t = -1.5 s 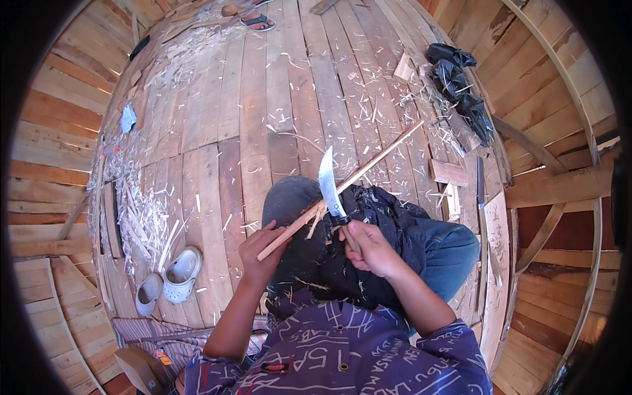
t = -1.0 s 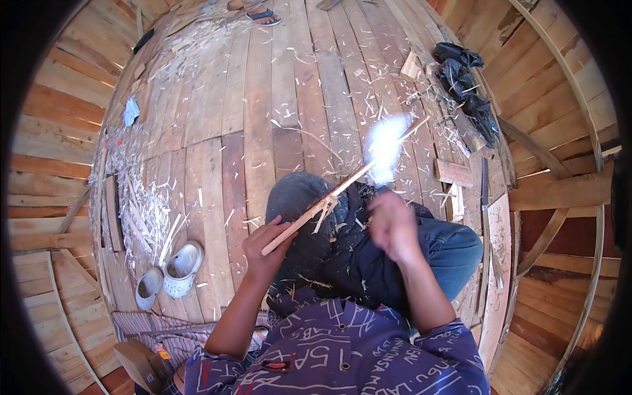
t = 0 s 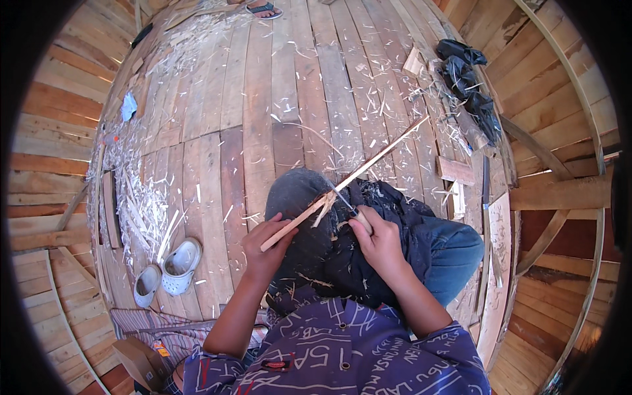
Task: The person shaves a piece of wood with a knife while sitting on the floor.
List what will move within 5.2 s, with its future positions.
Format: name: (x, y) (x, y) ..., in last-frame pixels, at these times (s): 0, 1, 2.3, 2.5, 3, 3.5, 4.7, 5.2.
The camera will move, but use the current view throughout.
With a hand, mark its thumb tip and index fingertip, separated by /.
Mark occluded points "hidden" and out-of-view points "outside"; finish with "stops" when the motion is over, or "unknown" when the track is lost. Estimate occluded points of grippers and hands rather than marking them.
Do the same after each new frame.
right hand: (353, 221)/(356, 214) (358, 224)/(347, 223) (353, 224)/(355, 212) (363, 215)/(359, 209) (365, 215)/(346, 226) (362, 216)/(342, 229) (371, 217)/(363, 216) (357, 225)/(350, 215)

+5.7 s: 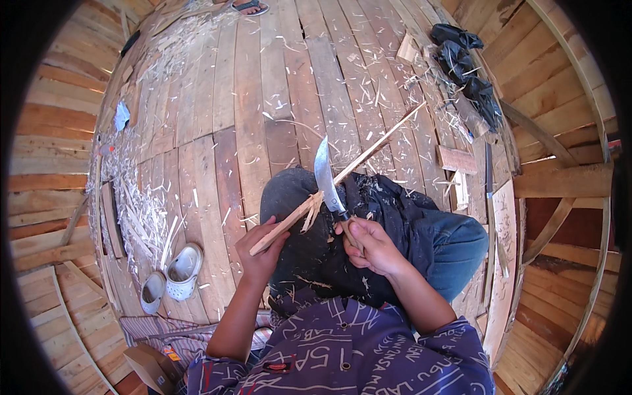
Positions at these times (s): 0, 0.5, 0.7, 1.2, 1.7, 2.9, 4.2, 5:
curved knife with wooden handle: (332, 198) (427, 167) (395, 176) (434, 168) (381, 211) (378, 209) (359, 224) (357, 228)
long tapered piece of wood: (339, 178) (344, 183) (348, 187) (353, 194) (353, 197) (353, 196) (357, 201) (356, 202)
left hand: (286, 233)/(279, 226) (286, 234)/(284, 229) (287, 239)/(287, 233) stops
right hand: (352, 222)/(336, 232) (422, 199)/(413, 195) (407, 207)/(396, 212) (411, 210)/(404, 218) (407, 230)/(398, 234) (399, 233)/(392, 235) (391, 234)/(383, 238) (396, 247)/(387, 247)

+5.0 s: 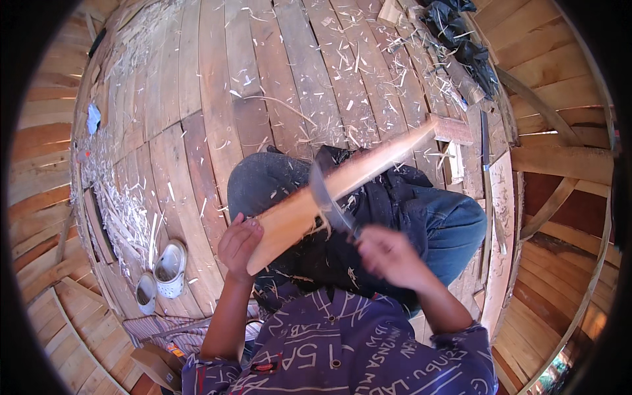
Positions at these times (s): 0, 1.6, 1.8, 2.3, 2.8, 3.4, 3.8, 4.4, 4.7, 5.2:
curved knife with wooden handle: (337, 217) (331, 211) (323, 208) (448, 161) (387, 180) (425, 165) (442, 150) (399, 161) (388, 177) (419, 155)
right hand: (383, 238)/(373, 237) (365, 228)/(342, 244) (342, 241)/(341, 226) (449, 198)/(432, 195) (410, 206)/(398, 205) (436, 194)/(420, 192) (409, 204)/(402, 199) (399, 209)/(395, 210) (391, 218)/(387, 207) (397, 204)/(388, 197)

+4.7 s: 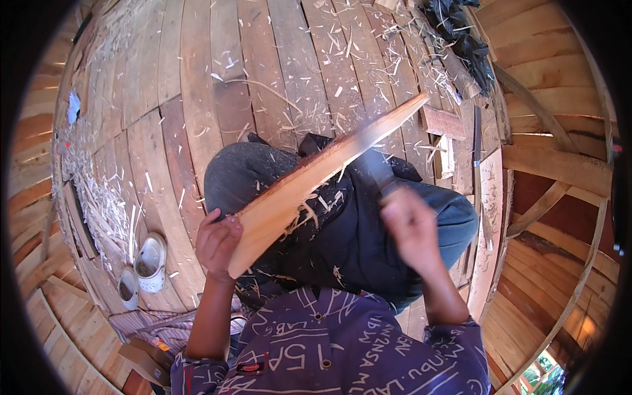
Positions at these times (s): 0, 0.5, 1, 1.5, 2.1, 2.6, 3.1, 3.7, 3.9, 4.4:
curved knife with wooden handle: (378, 172) (413, 150) (414, 144) (407, 152) (426, 142) (334, 188) (350, 173) (366, 151) (319, 202) (355, 175)
right hand: (380, 217)/(376, 204) (387, 202)/(377, 193) (388, 193)/(381, 188) (416, 180)/(399, 174) (437, 178)/(414, 178) (373, 202)/(364, 199) (379, 195)/(370, 194) (395, 176)/(381, 181) (361, 210)/(356, 212) (374, 207)/(368, 202)

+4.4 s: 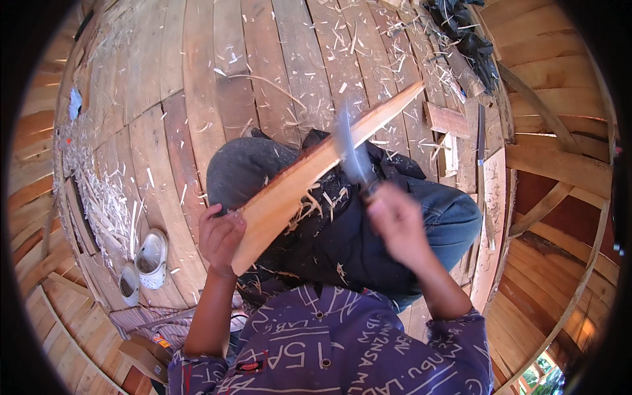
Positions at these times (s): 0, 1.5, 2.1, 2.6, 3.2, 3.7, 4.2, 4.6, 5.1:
curved knife with wooden handle: (359, 172) (398, 137) (413, 143) (394, 148) (417, 130) (329, 191) (345, 172) (419, 134) (370, 180)
long tapered piece of wood: (319, 164) (314, 159) (316, 156) (302, 160) (299, 159) (299, 155) (302, 157) (302, 165) (298, 147)
left hand: (243, 222)/(241, 225) (244, 227)/(239, 222) (243, 219)/(234, 219) (231, 214)/(221, 210) (232, 213)/(221, 206) (232, 209)/(222, 207) (238, 214)/(227, 211) (245, 217)/(234, 214) (243, 217)/(231, 214)
right hand: (378, 204)/(373, 199) (383, 188)/(371, 187) (421, 176)/(399, 171) (406, 179)/(395, 179) (385, 172)/(373, 174) (361, 200)/(339, 235) (386, 191)/(370, 196) (401, 185)/(380, 185) (398, 205)/(385, 204)

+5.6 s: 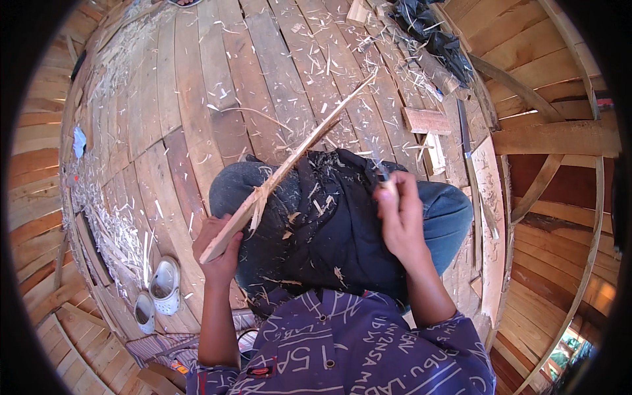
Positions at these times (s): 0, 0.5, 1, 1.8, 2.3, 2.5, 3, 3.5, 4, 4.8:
curved knife with wooden handle: (379, 166) (418, 125) (360, 139) (359, 138) (369, 151) (373, 125) (320, 158) (313, 154) (407, 85) (306, 152)
long tapered piece of wood: (290, 162) (298, 168) (294, 171) (292, 172) (295, 166) (292, 171) (283, 166) (278, 165) (280, 161) (272, 158)
left hand: (239, 231)/(231, 223) (246, 235)/(239, 227) (245, 235)/(244, 226) (251, 242)/(250, 236) (246, 243)/(246, 239) (245, 243)/(245, 238) (244, 242)/(238, 235) (244, 238)/(238, 233) (239, 236)/(238, 233) (230, 235)/(220, 227)
right hand: (379, 191)/(387, 182) (418, 144)/(420, 149) (377, 154)/(386, 153) (380, 152)/(392, 152) (384, 177)/(395, 174) (394, 140)/(401, 142) (345, 171)/(359, 168) (337, 169)/(355, 163) (395, 113)/(403, 120) (330, 169)/(347, 167)

